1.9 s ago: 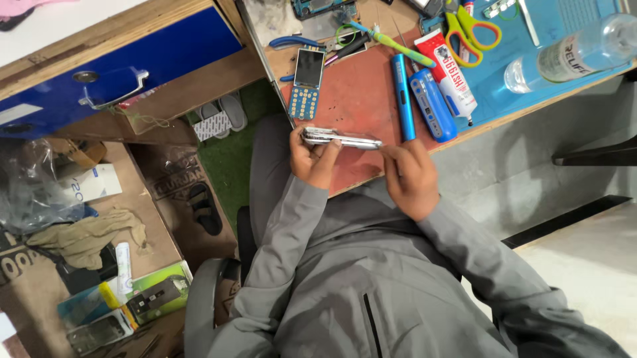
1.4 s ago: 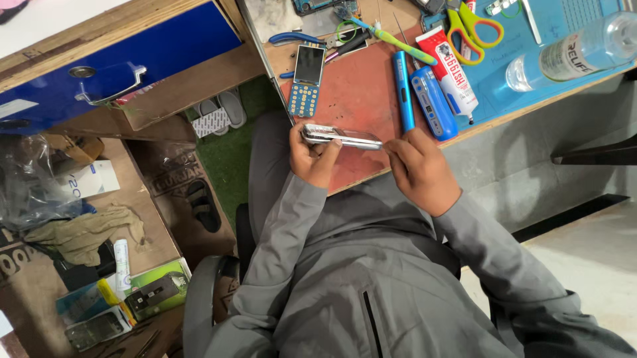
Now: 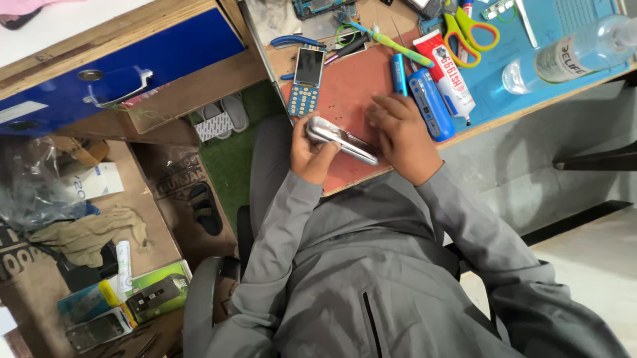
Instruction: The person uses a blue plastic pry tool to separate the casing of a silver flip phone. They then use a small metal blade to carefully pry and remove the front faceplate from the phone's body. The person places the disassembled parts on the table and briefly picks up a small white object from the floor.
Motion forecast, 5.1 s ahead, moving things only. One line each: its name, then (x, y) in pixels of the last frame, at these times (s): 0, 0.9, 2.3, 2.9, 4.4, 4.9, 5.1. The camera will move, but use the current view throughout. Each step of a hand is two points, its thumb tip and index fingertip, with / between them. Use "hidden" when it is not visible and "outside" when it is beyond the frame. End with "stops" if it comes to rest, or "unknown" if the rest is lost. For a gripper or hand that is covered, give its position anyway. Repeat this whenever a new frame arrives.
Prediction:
silver phone body: (341, 142) (340, 137) (339, 130) (344, 146) (328, 137) (339, 139) (345, 135)
silver phone faceplate: (344, 136) (346, 134) (345, 128) (347, 145) (324, 136) (338, 139) (355, 133)
white phone keypad: hidden hidden hidden (350, 126) (327, 113) (336, 114) (349, 116)
left hand: (335, 144)/(318, 113) (336, 136)/(336, 108) (337, 128)/(338, 103) (332, 132)/(356, 120) (316, 118)/(335, 120) (320, 126)/(343, 114) (334, 137)/(344, 103)
right hand: (382, 126)/(374, 115) (361, 161)/(352, 132) (356, 161)/(353, 125) (356, 112)/(352, 104) (372, 151)/(360, 138) (356, 139)/(360, 123) (347, 148)/(356, 119)

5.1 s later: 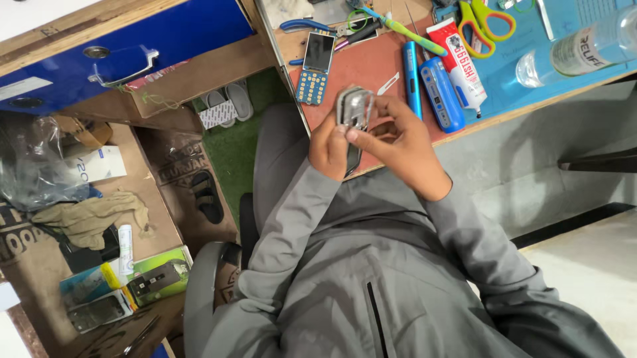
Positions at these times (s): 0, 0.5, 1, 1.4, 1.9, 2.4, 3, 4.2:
silver phone body: (349, 124) (353, 124) (353, 128) (298, 124) (319, 118) (330, 122) stops
silver phone faceplate: (359, 122) (366, 122) (369, 122) (414, 121) (415, 97) (423, 96) (420, 100) (407, 122)
white phone keypad: (353, 104) (358, 106) (357, 109) (290, 104) (313, 93) (326, 98) stops
left hand: (338, 126)/(349, 92) (347, 129)/(356, 94) (343, 128)/(351, 98) (286, 104)/(312, 106) (297, 105)/(322, 88) (310, 109)/(343, 95) (309, 109)/(341, 91) (309, 112)/(343, 99)
right hand: (351, 136)/(361, 108) (357, 119)/(375, 108) (355, 119)/(375, 117) (429, 97)/(428, 95) (463, 85)/(430, 44) (487, 84)/(445, 43) (485, 105)/(442, 53) (469, 118)/(413, 68)

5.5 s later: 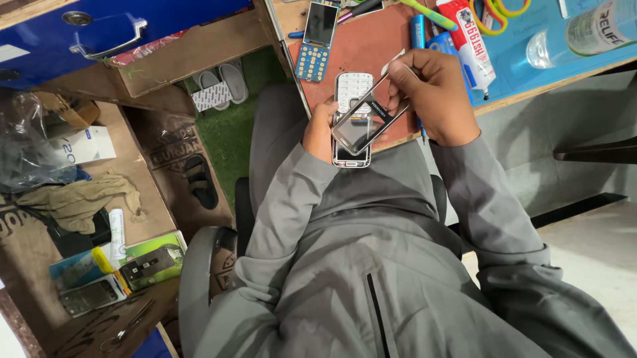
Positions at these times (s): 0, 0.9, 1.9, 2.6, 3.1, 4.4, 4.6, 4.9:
silver phone faceplate: (374, 106) (447, 114) (475, 171) (501, 160) (452, 158) (433, 149) (430, 147) (429, 144)
white phone keypad: (353, 92) (354, 101) (352, 101) (356, 102) (344, 101) hidden hidden hidden
left hand: (334, 107)/(362, 97) (336, 105)/(383, 116) (332, 112)/(363, 106) (339, 120)/(372, 102) (347, 130)/(365, 96) (354, 143)/(359, 87) (353, 144)/(358, 87) (352, 145)/(354, 83)
right hand: (393, 67)/(389, 79) (457, 24)/(441, 63) (552, 114)/(510, 135) (567, 69)/(525, 102) (459, 86)/(465, 119) (460, 89)/(470, 122) (461, 88)/(469, 121) (464, 85)/(473, 119)

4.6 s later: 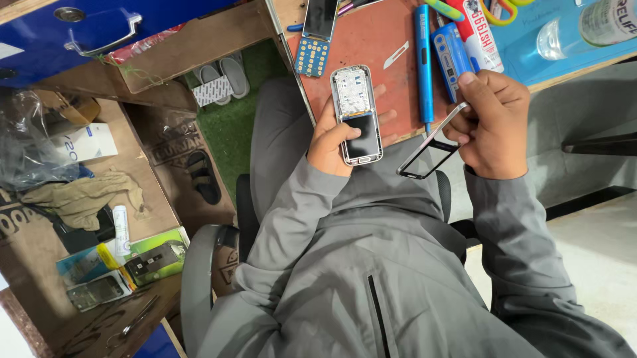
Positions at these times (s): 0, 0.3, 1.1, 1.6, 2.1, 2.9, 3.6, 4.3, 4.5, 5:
silver phone body: (355, 114) (354, 113) (319, 104) (318, 105) (314, 109) (316, 109) (313, 108) (311, 107) (318, 107) (325, 102)
silver phone faceplate: (435, 141) (434, 137) (432, 98) (398, 108) (382, 115) (379, 114) (385, 109) (433, 103) (436, 107) (437, 112)
left hand: (353, 138)/(358, 77) (352, 140)/(354, 73) (316, 141)/(307, 64) (316, 139)/(312, 66) (313, 138)/(305, 72) (313, 139)/(312, 73) (309, 137)/(308, 74) (307, 136)/(308, 73) (314, 132)/(314, 74) (323, 124)/(322, 69)
right hand: (468, 77)/(477, 112) (471, 74)/(481, 111) (524, 58)/(483, 87) (395, 140)/(402, 139) (371, 160)/(384, 137) (365, 123)/(390, 76) (374, 120)/(394, 88) (467, 88)/(413, 72) (471, 92)/(420, 84) (471, 90)/(424, 95)

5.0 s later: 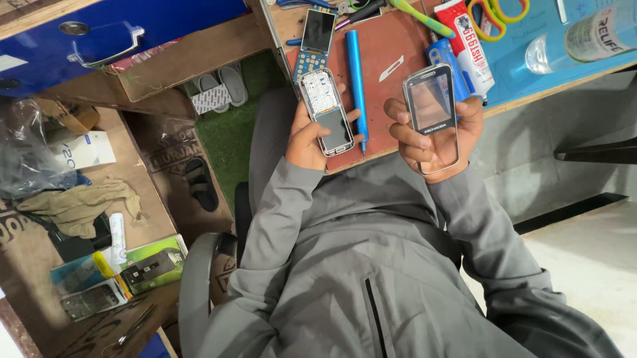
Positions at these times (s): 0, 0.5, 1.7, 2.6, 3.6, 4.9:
silver phone body: (325, 111) (339, 110) (361, 107) (365, 100) (350, 113) (347, 120)
silver phone faceplate: (434, 122) (436, 131) (430, 129) (427, 93) (415, 93) (378, 91)
left hand: (324, 133)/(322, 79) (334, 130)/(335, 76) (353, 126)/(358, 77) (349, 91)/(361, 68) (343, 100)/(357, 89) (336, 119)/(358, 96)
right hand: (465, 103)/(421, 106) (466, 111)/(412, 102) (468, 111)/(399, 105) (454, 82)/(416, 66) (426, 90)/(409, 73) (381, 119)/(398, 80)

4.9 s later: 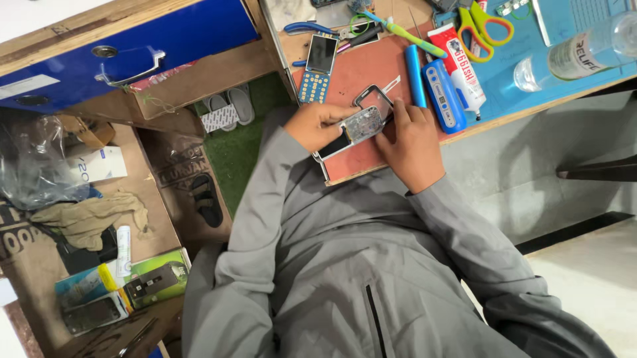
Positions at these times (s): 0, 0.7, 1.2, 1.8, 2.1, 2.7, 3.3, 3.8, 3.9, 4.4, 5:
silver phone body: (349, 133) (369, 133) (318, 95) (318, 95) (318, 95) (318, 95) hidden hidden hidden hidden hidden
white phone keypad: hidden hidden hidden hidden hidden (322, 92) (322, 92) (322, 92) outside (390, 36) (330, 101)
left hand: (338, 132)/(359, 112) (367, 119)/(381, 114) (296, 150)/(293, 141) (223, 260)/(191, 241) (224, 264)/(202, 244) (242, 245)/(227, 218) (243, 316)/(227, 277) (257, 315)/(240, 280) (260, 297)/(243, 261) (265, 270)/(251, 240) (270, 316)/(255, 289)
right hand: (382, 133)/(397, 97) (404, 132)/(394, 101) (352, 157)/(363, 118) (349, 96)/(357, 62) (360, 69)/(369, 29) (427, 109)/(458, 77) (375, 54)/(374, 47) (413, 30)/(408, 18) (420, 23)/(410, 10) (417, 1)/(424, 4) (349, 120)/(352, 73)

